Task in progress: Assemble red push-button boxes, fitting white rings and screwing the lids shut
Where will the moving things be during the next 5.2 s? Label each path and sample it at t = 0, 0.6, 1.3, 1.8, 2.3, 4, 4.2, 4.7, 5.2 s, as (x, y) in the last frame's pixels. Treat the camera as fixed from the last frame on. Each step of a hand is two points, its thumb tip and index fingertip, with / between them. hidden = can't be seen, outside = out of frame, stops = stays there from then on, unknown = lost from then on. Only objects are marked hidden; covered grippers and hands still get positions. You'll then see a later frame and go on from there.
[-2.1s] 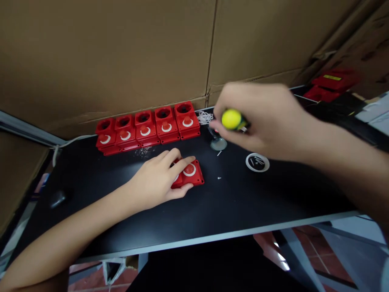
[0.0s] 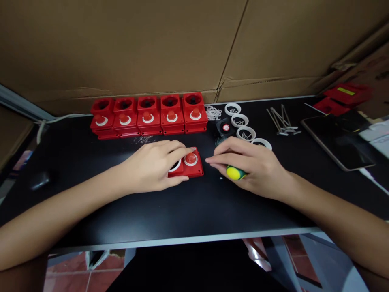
green and yellow screwdriver: (235, 173) (222, 180) (303, 117) (245, 125) (230, 141) (222, 150) (231, 149) (220, 146) (230, 137)
left hand: (186, 175)/(194, 151) (188, 174)/(195, 151) (187, 175)/(193, 152) (188, 174)/(190, 155) (189, 175)/(189, 165) (186, 174)/(190, 155) (187, 173)/(192, 154) stops
right hand: (217, 166)/(209, 163) (207, 175)/(206, 174) (244, 131)/(259, 154) unknown

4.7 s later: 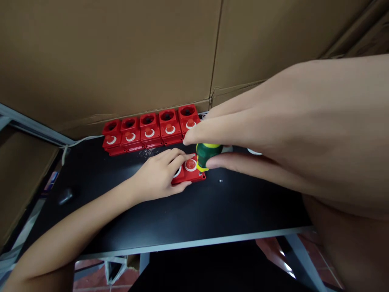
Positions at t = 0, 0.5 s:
green and yellow screwdriver: (207, 153) (213, 145)
right hand: (214, 152)/(235, 165) (188, 168)/(236, 142)

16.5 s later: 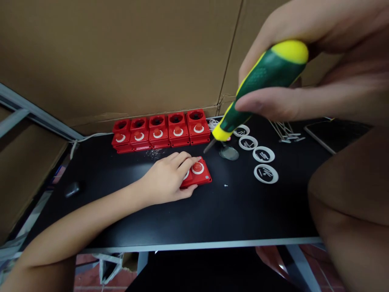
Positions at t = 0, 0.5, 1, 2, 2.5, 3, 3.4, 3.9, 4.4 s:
green and yellow screwdriver: hidden (228, 138) (216, 159) (211, 161) stops
left hand: (193, 182)/(199, 161) (192, 187)/(197, 166) (192, 188)/(196, 168) (174, 179)/(181, 181) unknown

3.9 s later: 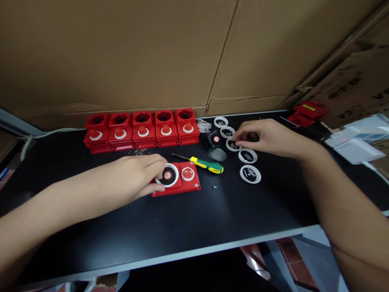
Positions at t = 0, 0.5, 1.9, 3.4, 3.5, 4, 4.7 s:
bunch of white bands: hidden hidden (211, 100) (205, 144) (206, 146) (205, 168) (213, 167)
right hand: (233, 145)/(232, 144) (215, 188)/(214, 191) (209, 198)/(210, 201) (211, 185)/(199, 180) (211, 185)/(199, 180) (208, 186)/(199, 186) (219, 179)/(216, 166)

